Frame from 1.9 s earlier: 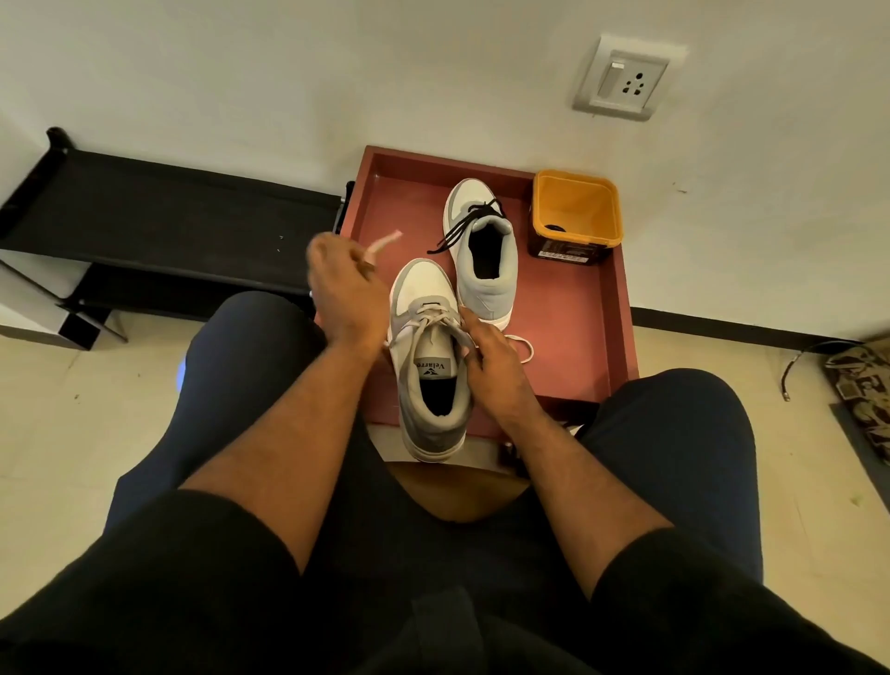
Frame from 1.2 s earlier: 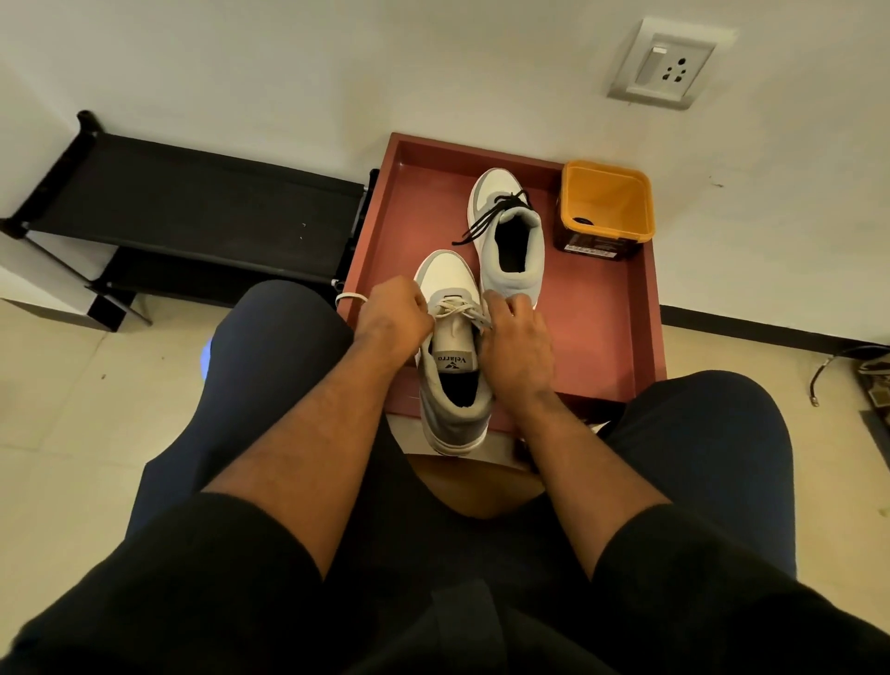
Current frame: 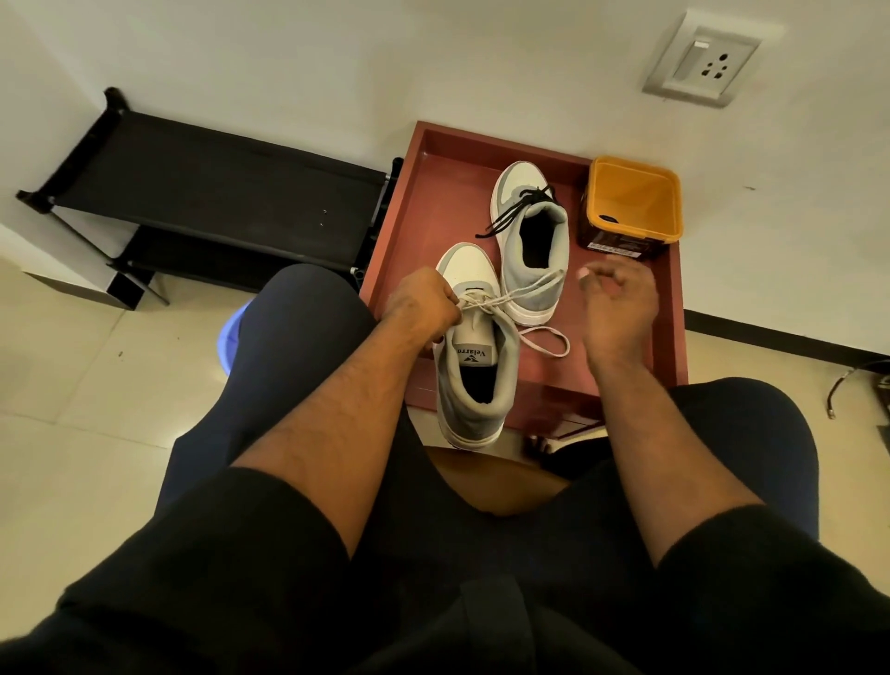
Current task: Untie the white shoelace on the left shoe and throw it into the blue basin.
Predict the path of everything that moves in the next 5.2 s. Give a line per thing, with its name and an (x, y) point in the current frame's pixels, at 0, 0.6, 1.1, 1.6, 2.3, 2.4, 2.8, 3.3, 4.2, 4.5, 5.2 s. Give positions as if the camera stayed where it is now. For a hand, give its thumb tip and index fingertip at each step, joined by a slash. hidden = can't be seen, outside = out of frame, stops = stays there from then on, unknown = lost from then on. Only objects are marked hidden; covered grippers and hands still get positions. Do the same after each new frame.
white shoelace: (512, 296) (487, 298) (536, 330) (495, 309) (473, 293) (477, 292) (482, 296) (489, 309) (475, 299) (475, 299) (474, 292)
left hand: (460, 316)/(461, 311) (459, 313)/(458, 308) (470, 307)/(474, 288) (489, 305)/(484, 289) (441, 269)/(439, 266) (468, 291)/(462, 265) (455, 264)/(463, 269) (487, 305)/(486, 302) (451, 299)/(448, 303) (435, 299)/(427, 301) (460, 307)/(458, 274)
right hand: (582, 271)/(585, 263) (504, 290)/(505, 282) (591, 298)/(609, 275) (494, 314)/(489, 316) (500, 311)/(496, 310) (500, 312)/(495, 308) (502, 313)/(498, 305) (504, 315)/(498, 303) (512, 313)/(506, 312) (532, 318)/(528, 320) (498, 287)/(490, 287)

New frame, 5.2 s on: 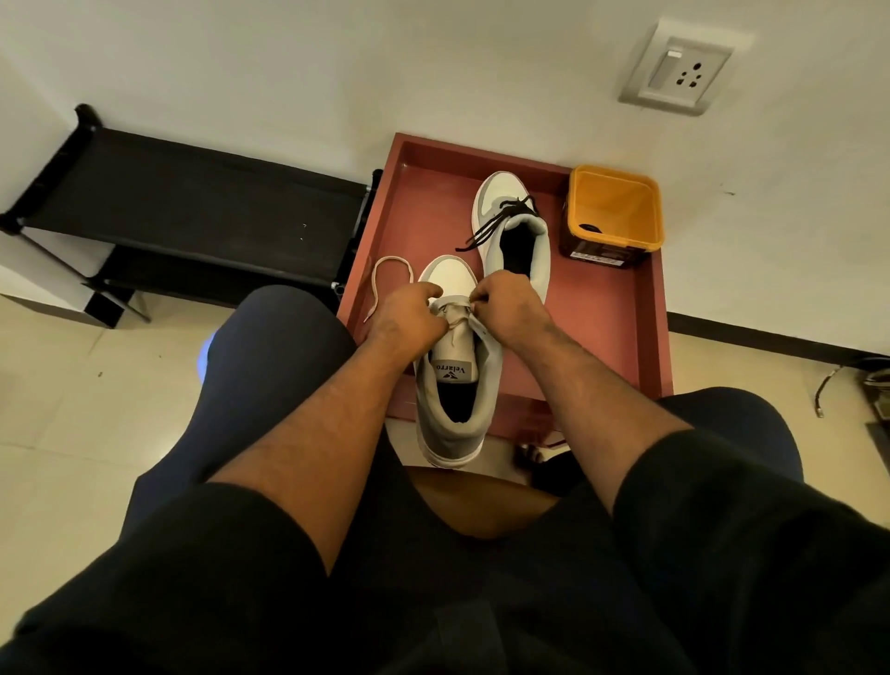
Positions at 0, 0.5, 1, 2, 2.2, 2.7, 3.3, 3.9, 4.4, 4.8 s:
white shoelace: (455, 308) (450, 285) (460, 307) (461, 311) (466, 305) (477, 267) (471, 283) (472, 193) (426, 256) (394, 266)
left hand: (441, 323)/(438, 289) (445, 316)/(445, 307) (442, 318)/(442, 300) (436, 322)/(428, 278) (438, 322)/(431, 276) (436, 321)/(430, 270) (447, 312)/(437, 277) (436, 322)/(440, 313) (408, 304)/(408, 303) (322, 215)/(310, 185)
right hand: (479, 301)/(471, 301) (471, 267)/(459, 259) (472, 308)/(469, 314) (468, 312)/(470, 331) (465, 308)/(469, 322) (519, 187)/(506, 188) (471, 286)/(483, 297) (498, 140)/(512, 144) (480, 330)/(480, 337) (490, 331)/(484, 334)

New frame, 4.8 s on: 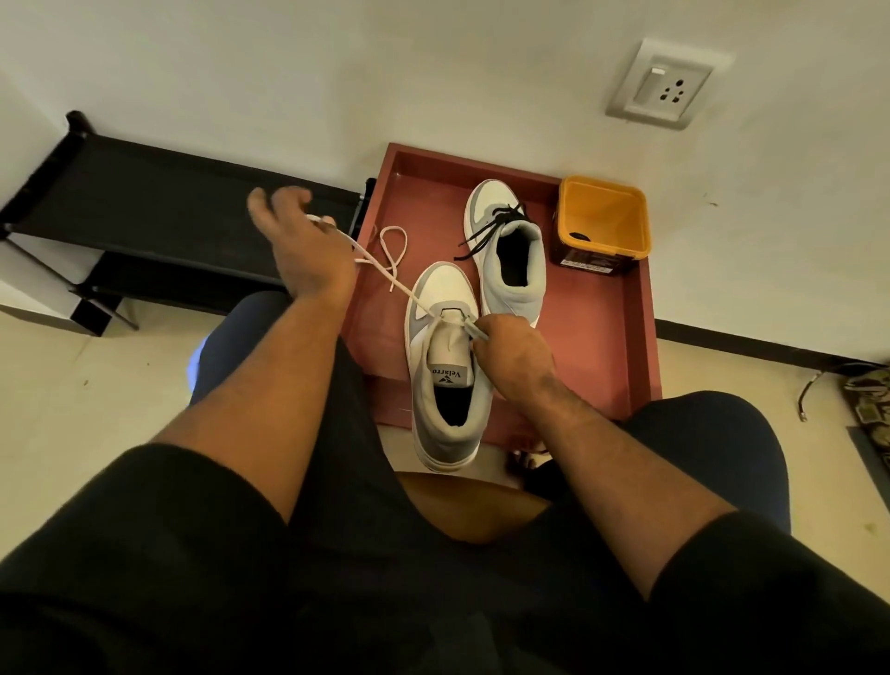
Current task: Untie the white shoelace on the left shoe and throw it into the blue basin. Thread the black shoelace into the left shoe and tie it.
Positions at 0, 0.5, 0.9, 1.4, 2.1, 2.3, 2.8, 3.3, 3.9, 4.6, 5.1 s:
white shoelace: (389, 271) (400, 269) (359, 261) (348, 204) outside outside (114, 275) (209, 368) hidden hidden hidden
black shoelace: (580, 237) (580, 237) (580, 237) hidden hidden hidden hidden hidden hidden (580, 234) (613, 204)
left hand: (318, 220)/(307, 191) (368, 248)/(379, 243) (246, 211)/(255, 202) (361, 43)/(371, 63) outside outside (97, 248)/(104, 241) (168, 319)/(184, 315) (362, 168)/(379, 161) (566, 244)/(553, 240) (584, 218)/(589, 199)
right hand: (484, 336)/(477, 339) (486, 336)/(481, 344) (486, 335)/(479, 340) (352, 270)/(365, 200) (110, 261)/(131, 287) (71, 174)/(118, 225) (53, 241)/(88, 253) (191, 295)/(200, 302) (383, 175)/(387, 179) (582, 234)/(583, 224) (625, 201)/(616, 192)

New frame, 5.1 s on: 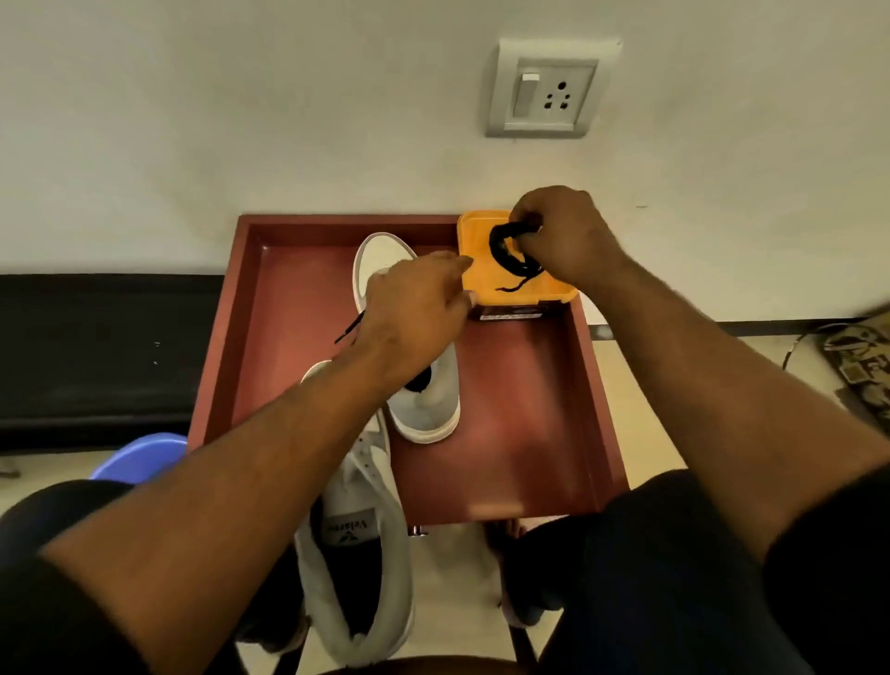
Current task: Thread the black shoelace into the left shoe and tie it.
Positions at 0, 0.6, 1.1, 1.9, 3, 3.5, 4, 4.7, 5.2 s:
white and grey left sneaker: (353, 518) (353, 518) (353, 518) (353, 518) (348, 508) (349, 514) (334, 519) (302, 511) (283, 489)
black shoelace: (512, 253) (325, 600) (233, 469) (284, 385) (271, 373) (273, 375) (229, 434) (249, 464) (298, 475)
left hand: (474, 286)/(477, 258) (304, 584)/(302, 613) (384, 621)/(393, 555) (238, 440)/(214, 347) (345, 450)/(348, 450) (345, 454)/(346, 475) (354, 562)/(358, 580) (358, 567)/(334, 571) (333, 559)/(328, 541)
right hand: (528, 242)/(515, 232) (375, 596)/(366, 607) (378, 587)/(362, 616) (421, 473)/(398, 469) (364, 436)/(355, 425) (350, 491)/(355, 446) (346, 478)/(340, 445) (368, 489)/(357, 562) (369, 608)/(399, 611)

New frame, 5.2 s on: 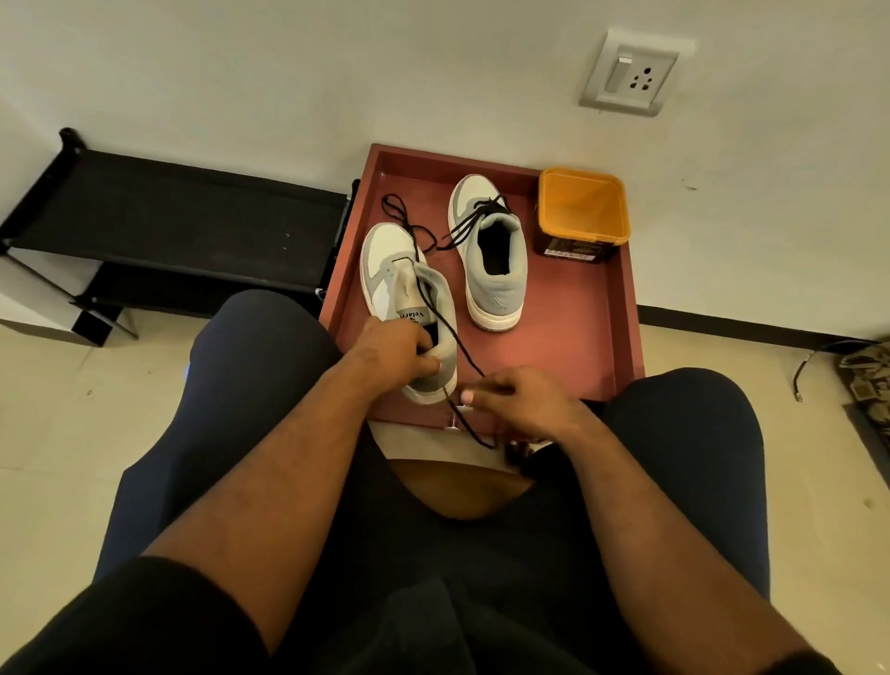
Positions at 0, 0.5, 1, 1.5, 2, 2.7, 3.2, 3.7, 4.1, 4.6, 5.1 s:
white and grey left sneaker: (410, 312) (421, 325) (426, 322) (425, 321) (429, 323) (427, 335) (420, 347) (438, 344) stops
black shoelace: (430, 295) (440, 300) (449, 310) (450, 311) (443, 246) (450, 235) (382, 260) (398, 229) (412, 253) (400, 281) (402, 278)
left hand: (436, 364)/(430, 358) (452, 384)/(430, 380) (442, 384)/(439, 371) (444, 383)/(442, 366) (403, 270)/(413, 256) (445, 265)/(441, 243) (356, 263)/(336, 267) (428, 207)/(455, 198) (413, 183)/(426, 175) (451, 323)/(457, 323) (453, 312)/(454, 283)
right hand: (462, 388)/(476, 405) (480, 371)/(473, 377) (470, 375)/(464, 370) (474, 391)/(468, 389) (450, 314)/(453, 289) (451, 310)/(440, 296) (452, 320)/(443, 313) (460, 289)/(449, 281) (390, 326)/(392, 320) (448, 324)/(442, 317) (448, 311)/(445, 303)

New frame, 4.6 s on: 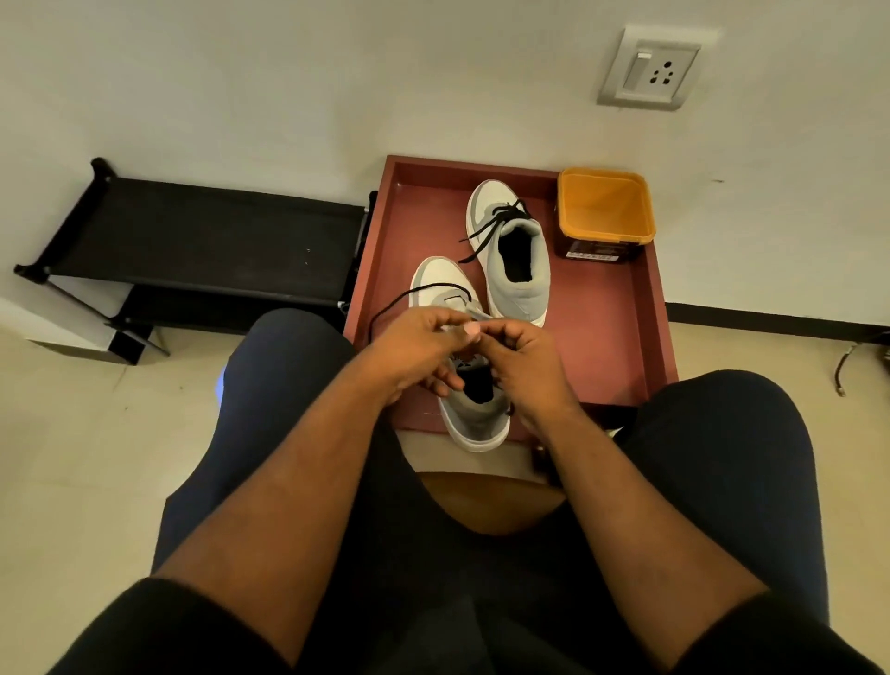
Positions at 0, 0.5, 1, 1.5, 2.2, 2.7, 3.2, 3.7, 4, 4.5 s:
white and grey left sneaker: (460, 355) (460, 355) (460, 355) (465, 351) (465, 352) (464, 353) (463, 351) (465, 353) (464, 352) (459, 324)
black shoelace: (424, 295) (426, 292) (438, 285) (422, 283) (430, 287) (435, 289) (422, 293) (444, 337) (444, 329) (447, 324)
left hand: (477, 335)/(482, 334) (478, 323)/(477, 293) (452, 307)/(456, 292) (409, 287)/(411, 296) (423, 304)/(428, 305) (436, 296)/(439, 304) (444, 338)/(440, 348) (452, 327)/(439, 346) (453, 374)/(439, 381) (443, 388)/(433, 386)
right hand: (474, 335)/(466, 328) (473, 322)/(470, 314) (453, 297)/(461, 295) (460, 307)/(446, 303) (448, 312)/(443, 306) (450, 307)/(440, 306) (459, 313)/(448, 318) (470, 460)/(462, 460) (481, 429)/(465, 389) (477, 377)/(465, 363)

